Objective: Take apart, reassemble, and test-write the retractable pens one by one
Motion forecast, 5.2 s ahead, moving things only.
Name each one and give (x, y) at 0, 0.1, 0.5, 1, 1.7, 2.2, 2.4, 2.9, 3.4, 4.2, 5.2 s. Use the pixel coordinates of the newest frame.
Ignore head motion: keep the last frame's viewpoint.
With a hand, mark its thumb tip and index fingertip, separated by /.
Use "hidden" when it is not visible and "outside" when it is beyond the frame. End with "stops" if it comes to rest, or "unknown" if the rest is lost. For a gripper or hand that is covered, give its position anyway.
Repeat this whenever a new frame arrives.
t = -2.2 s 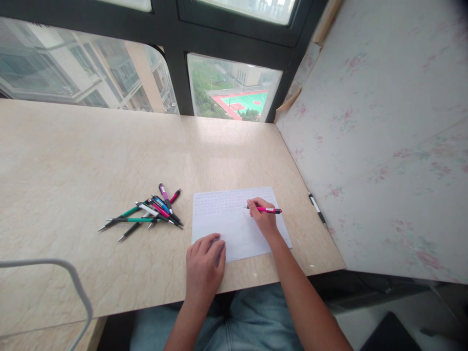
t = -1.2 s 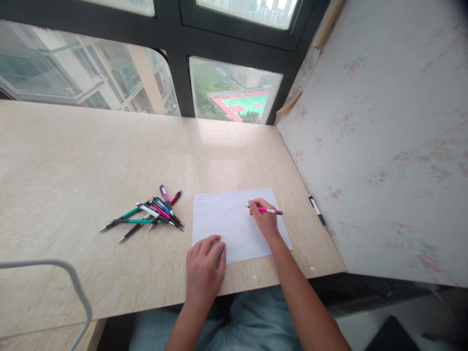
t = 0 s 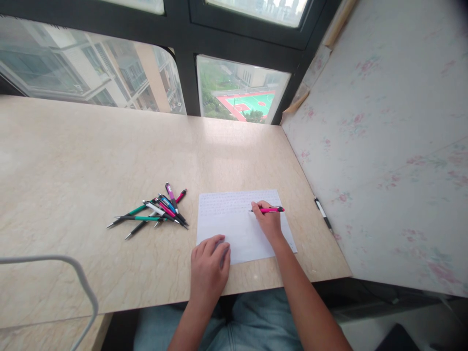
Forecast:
pink retractable pen: (268, 210) (267, 210) (269, 209) (269, 209) (266, 210) (266, 210) (266, 210) (273, 208) (273, 208) (261, 239) (246, 247)
right hand: (254, 203)/(257, 215) (254, 203)/(256, 215) (254, 203)/(254, 213) (255, 202)/(256, 213) (253, 203)/(256, 215) (254, 203)/(257, 215) (255, 203)/(258, 214) (259, 202)/(262, 213) (266, 202)/(268, 194) (258, 234)/(256, 222) (244, 244)/(245, 220)

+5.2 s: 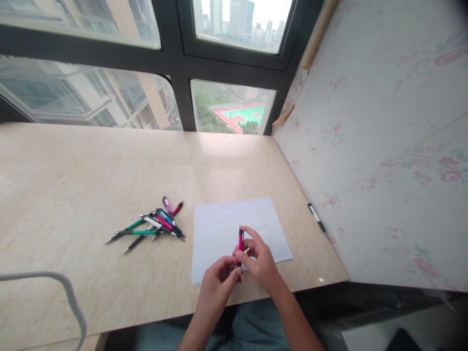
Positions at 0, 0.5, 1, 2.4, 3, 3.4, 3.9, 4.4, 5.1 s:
pink retractable pen: (241, 255) (231, 249) (236, 248) (297, 233) (310, 217) (307, 219) (312, 218) stops
left hand: (243, 268)/(242, 266) (234, 257)/(234, 255) (239, 263)/(238, 257) (219, 263)/(221, 251) stops
right hand: (238, 253)/(240, 228) (245, 245)/(245, 226) (238, 252)/(233, 246) (295, 230)/(293, 226) (310, 216)/(309, 218) (311, 222)/(310, 221) (314, 223)/(313, 224) (318, 223)/(318, 224) (318, 223)/(318, 223)

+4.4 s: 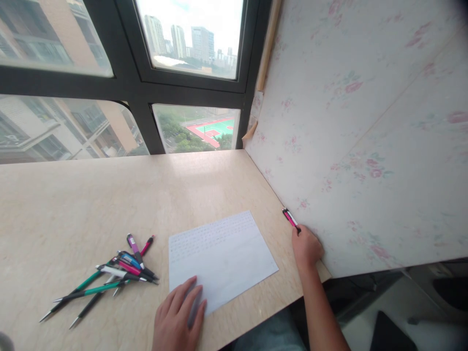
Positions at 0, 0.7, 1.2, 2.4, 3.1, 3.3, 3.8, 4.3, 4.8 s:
purple retractable pen: (135, 248) (135, 248) (135, 248) (137, 253) (164, 239) (200, 261) (242, 265) (251, 258) (218, 278)
silver pen tip cone: hidden hidden hidden hidden hidden hidden (232, 294) (235, 278) (235, 309)
black rubber grip sleeve: hidden hidden hidden hidden (172, 249) (206, 277) (236, 282) (241, 271) (229, 296)
left hand: (204, 302)/(203, 288) (204, 301)/(203, 287) (191, 308)/(196, 294) (165, 321)/(172, 309) (176, 314)/(178, 302) (177, 311)/(178, 300) (183, 309)/(182, 298) (198, 309)/(197, 298) (204, 297)/(204, 286)
right hand: (298, 228)/(298, 229) (297, 228)/(298, 228) (299, 231)/(301, 228) (138, 268)/(147, 257) (177, 249)/(171, 247) (207, 279)/(200, 273) (237, 284)/(233, 268) (246, 268)/(242, 264) (228, 287)/(218, 298)

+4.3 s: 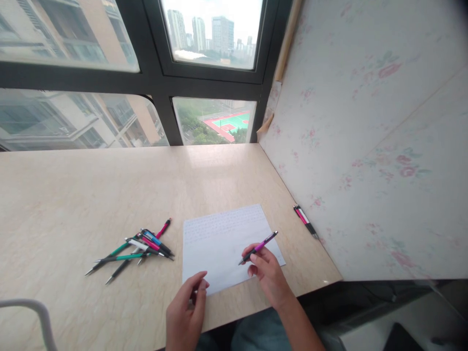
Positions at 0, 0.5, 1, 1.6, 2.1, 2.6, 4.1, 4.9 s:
purple retractable pen: (258, 248) (226, 261) (202, 277) (205, 281) (206, 280) (202, 278) stops
silver pen tip cone: (241, 263) (239, 290) (230, 280) (234, 278) (233, 278) (230, 276) (233, 270) (237, 264)
black rubber grip sleeve: (247, 257) (233, 278) (218, 279) (224, 280) (224, 280) (219, 278) (221, 272) (218, 269)
left hand: (206, 284)/(206, 276) (212, 275)/(212, 266) (202, 274)/(202, 271) (212, 280)/(211, 272) (214, 279)/(214, 276) (208, 276)/(208, 273) (210, 275)/(210, 268) (208, 276)/(208, 269)
right hand: (252, 255)/(248, 252) (234, 269)/(224, 278) (238, 267)/(230, 282) (236, 267)/(236, 292) (234, 268)/(236, 292) (228, 279)/(227, 272) (230, 276)/(228, 264) (239, 271)/(233, 266)

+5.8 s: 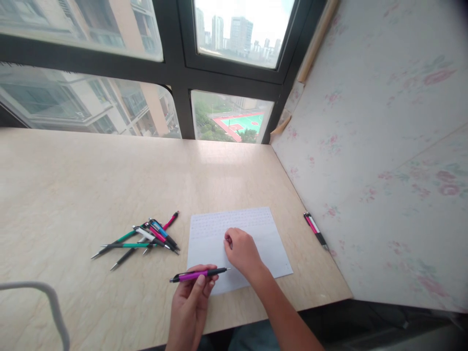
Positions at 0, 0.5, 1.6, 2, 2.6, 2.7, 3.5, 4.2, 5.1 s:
purple retractable pen: (197, 275) (199, 273) (203, 269) (201, 270) (212, 274) (210, 275) (210, 279) stops
silver pen tip cone: (237, 247) (225, 240) stops
black rubber grip sleeve: (215, 272) (216, 271) (230, 239) stops
black lower pen barrel: hidden hidden (223, 269) (221, 270) (232, 277) (231, 277) (231, 281) (234, 282) (233, 277)
left hand: (205, 275)/(205, 267) (206, 275)/(206, 268) (210, 271)/(210, 264) (208, 271)/(207, 262) (217, 277)/(212, 269) (216, 279)/(211, 270) (215, 281)/(215, 274) stops
right hand: (229, 242)/(225, 242) (239, 245)/(233, 244) (232, 242)/(230, 238) (242, 261)/(241, 244) (236, 270)/(240, 287) (236, 270)/(240, 287) (236, 278)/(235, 293) (233, 284)/(235, 291) (235, 283)/(234, 275)

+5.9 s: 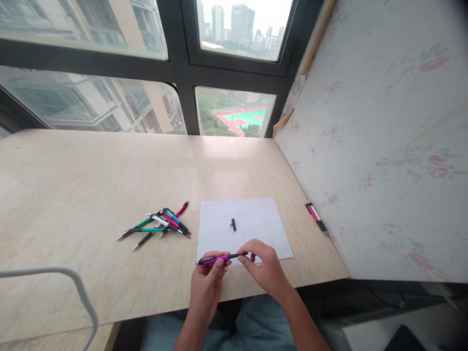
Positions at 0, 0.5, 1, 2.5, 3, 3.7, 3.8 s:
black lower pen barrel: (238, 254) (237, 256) (244, 254) (238, 224) stops
small pen spring: hidden hidden hidden (237, 256) (250, 228) (245, 224) (245, 224)
thin ink refill: hidden hidden (229, 257) (233, 257) (234, 255) (237, 258) (239, 259)
right hand: (241, 256)/(238, 256) (239, 253)/(238, 261) (249, 257)/(246, 256) (242, 259)/(235, 261) (253, 231)/(249, 231) (243, 258)/(238, 261) (248, 261)/(243, 265)

